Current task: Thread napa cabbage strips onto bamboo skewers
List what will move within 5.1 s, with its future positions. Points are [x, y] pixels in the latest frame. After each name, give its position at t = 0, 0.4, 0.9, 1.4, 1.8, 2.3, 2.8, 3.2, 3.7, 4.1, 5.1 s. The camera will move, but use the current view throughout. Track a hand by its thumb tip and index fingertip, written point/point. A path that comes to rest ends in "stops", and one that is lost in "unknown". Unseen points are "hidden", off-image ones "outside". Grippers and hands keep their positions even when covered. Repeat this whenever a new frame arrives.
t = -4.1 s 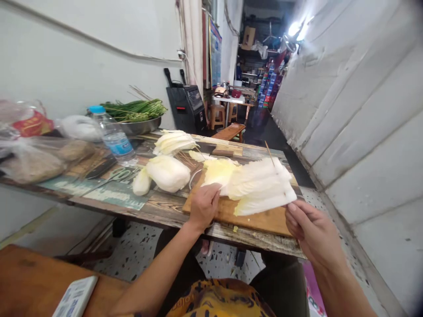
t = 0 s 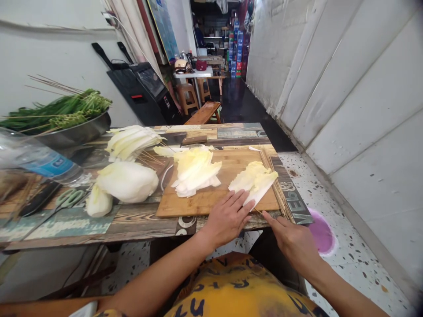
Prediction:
bamboo skewer loaded with cabbage: [254, 182] [262, 158] [132, 110] [133, 128] [134, 137] stops
bamboo skewer: hidden hidden hidden hidden hidden hidden hidden hidden [266, 161] [252, 206] [255, 226]
napa cabbage strip: hidden hidden hidden hidden hidden hidden hidden hidden hidden [191, 178] [202, 212]
left hand: [250, 217]/[255, 203] [224, 209]/[226, 191] [209, 205]/[211, 188] [217, 205]/[216, 190] [216, 205]/[216, 191] [213, 204]/[217, 192] [213, 204]/[217, 193] unknown
right hand: [278, 226]/[263, 214] [298, 185]/[289, 172] [164, 110]/[160, 112] unknown

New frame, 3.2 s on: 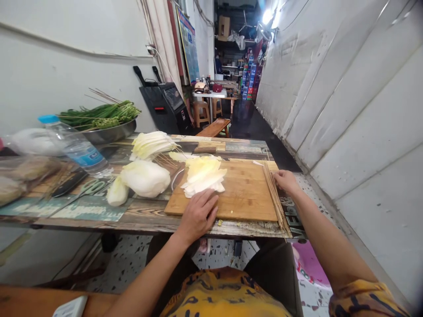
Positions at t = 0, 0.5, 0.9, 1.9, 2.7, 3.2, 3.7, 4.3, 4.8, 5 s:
bamboo skewer: hidden [267, 174] [251, 212] [252, 229] [256, 232] [263, 228] [263, 229] [261, 229] stops
napa cabbage strip: hidden hidden [199, 181] [207, 209] [207, 211] [210, 216] [209, 216] [214, 222] [223, 225] [226, 225]
right hand: [270, 174]/[271, 173] [265, 175]/[265, 182] [252, 215]/[249, 213] [254, 238]/[242, 223] [254, 234]/[243, 221] [257, 229]/[244, 218] [260, 231]/[246, 220] [266, 235]/[251, 226] [259, 231]/[245, 224] [260, 231]/[249, 227]

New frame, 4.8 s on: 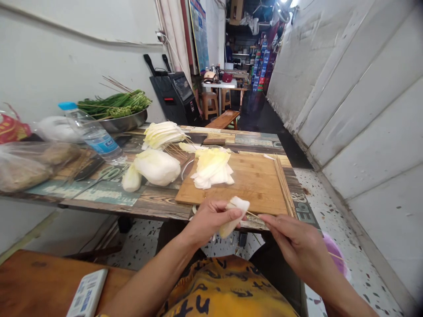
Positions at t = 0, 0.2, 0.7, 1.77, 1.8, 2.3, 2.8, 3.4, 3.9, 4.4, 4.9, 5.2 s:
bamboo skewer: [270, 224] [270, 224] [278, 221] [289, 215] [289, 215] [274, 225] [274, 224] [274, 225] [274, 225] [272, 223] [277, 216] [275, 217]
napa cabbage strip: [234, 217] [237, 217] [260, 220] [269, 211] [269, 211] [258, 225] [259, 223] [257, 228] [256, 228] [251, 224] [261, 216] [259, 217]
napa cabbage strip: hidden hidden [208, 176] [213, 174] [211, 174] [223, 202] [221, 206] [222, 208] [222, 210] [231, 213] [252, 209] [250, 210]
left hand: [243, 209]/[243, 218] [244, 212]/[244, 222] [220, 187]/[221, 181] [212, 174]/[206, 176] [212, 175]/[206, 177] [228, 191]/[233, 183] [229, 192]/[228, 199] [230, 197]/[230, 207] [231, 199]/[232, 210] [244, 207]/[244, 220] [218, 191]/[220, 186] [206, 179]/[207, 172]
right hand: [272, 225]/[257, 218] [273, 225]/[261, 220] [280, 224]/[271, 223] [293, 224]/[287, 219] [293, 225]/[287, 220] [281, 231]/[270, 224] [281, 229]/[269, 223] [280, 230]/[267, 223] [278, 230]/[265, 223] [272, 227]/[259, 220] [278, 222]/[271, 218] [276, 222]/[269, 219]

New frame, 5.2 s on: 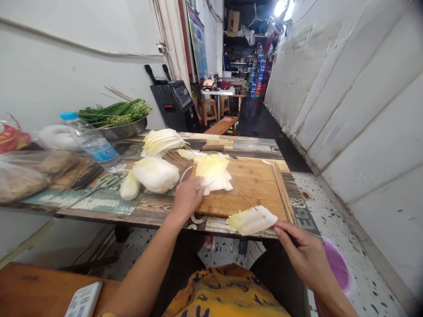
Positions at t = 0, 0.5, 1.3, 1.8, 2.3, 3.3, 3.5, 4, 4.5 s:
napa cabbage strip: [248, 217] [246, 216] [245, 228] [246, 223] [246, 223] [245, 223] [245, 223] [245, 224] [246, 226]
napa cabbage strip: [206, 177] [208, 153] [223, 205] [220, 204] [219, 207] [217, 209] stops
left hand: [204, 186]/[205, 179] [198, 163]/[197, 158] [224, 192]/[225, 191] [226, 195]/[228, 196] [225, 195]/[226, 200] [224, 196]/[224, 201] [224, 196]/[224, 201] [225, 198]/[227, 202] [226, 201]/[228, 207]

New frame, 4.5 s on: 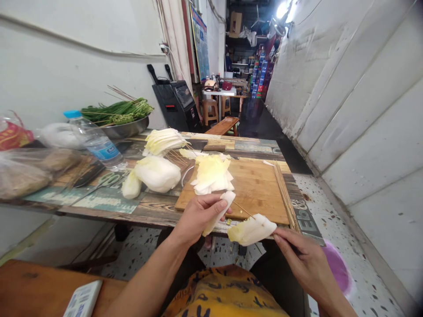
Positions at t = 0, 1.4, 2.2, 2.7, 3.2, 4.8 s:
left hand: [228, 201]/[230, 208] [222, 194]/[224, 200] [225, 195]/[225, 203] [227, 198]/[227, 207] [232, 203]/[231, 210] [214, 186]/[216, 181]

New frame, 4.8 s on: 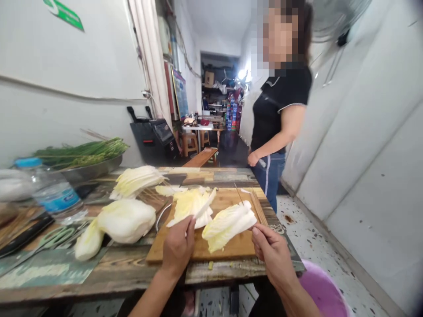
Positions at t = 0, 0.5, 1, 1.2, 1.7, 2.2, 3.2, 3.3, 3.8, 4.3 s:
bamboo skewer: hidden [245, 220] [248, 225] [254, 246] [250, 264] [247, 266] [247, 266] [248, 266] [249, 266] [248, 263]
napa cabbage strip: hidden [230, 210] [232, 225] [237, 247] [236, 267] [236, 271] [236, 272] [236, 272] [237, 280] [235, 279]
napa cabbage strip: hidden [229, 204] [230, 217] [233, 240] [229, 263] [228, 269] [228, 270] [228, 269] [229, 276] [227, 276]
napa cabbage strip: hidden [229, 200] [228, 211] [231, 234] [223, 257] [220, 265] [221, 265] [221, 265] [221, 272] [219, 269]
napa cabbage strip: [204, 208] [201, 212] [187, 219] [175, 223] [180, 267] [189, 260] [189, 258] [189, 258] [192, 257] [197, 258]
left hand: [192, 224]/[194, 218] [198, 228]/[202, 224] [179, 222]/[173, 217] [159, 224]/[155, 221] [189, 241]/[190, 245] [195, 238]/[198, 238] [195, 237]/[198, 241] [195, 238]/[198, 241] [199, 242]/[203, 246] [206, 242]/[210, 248]

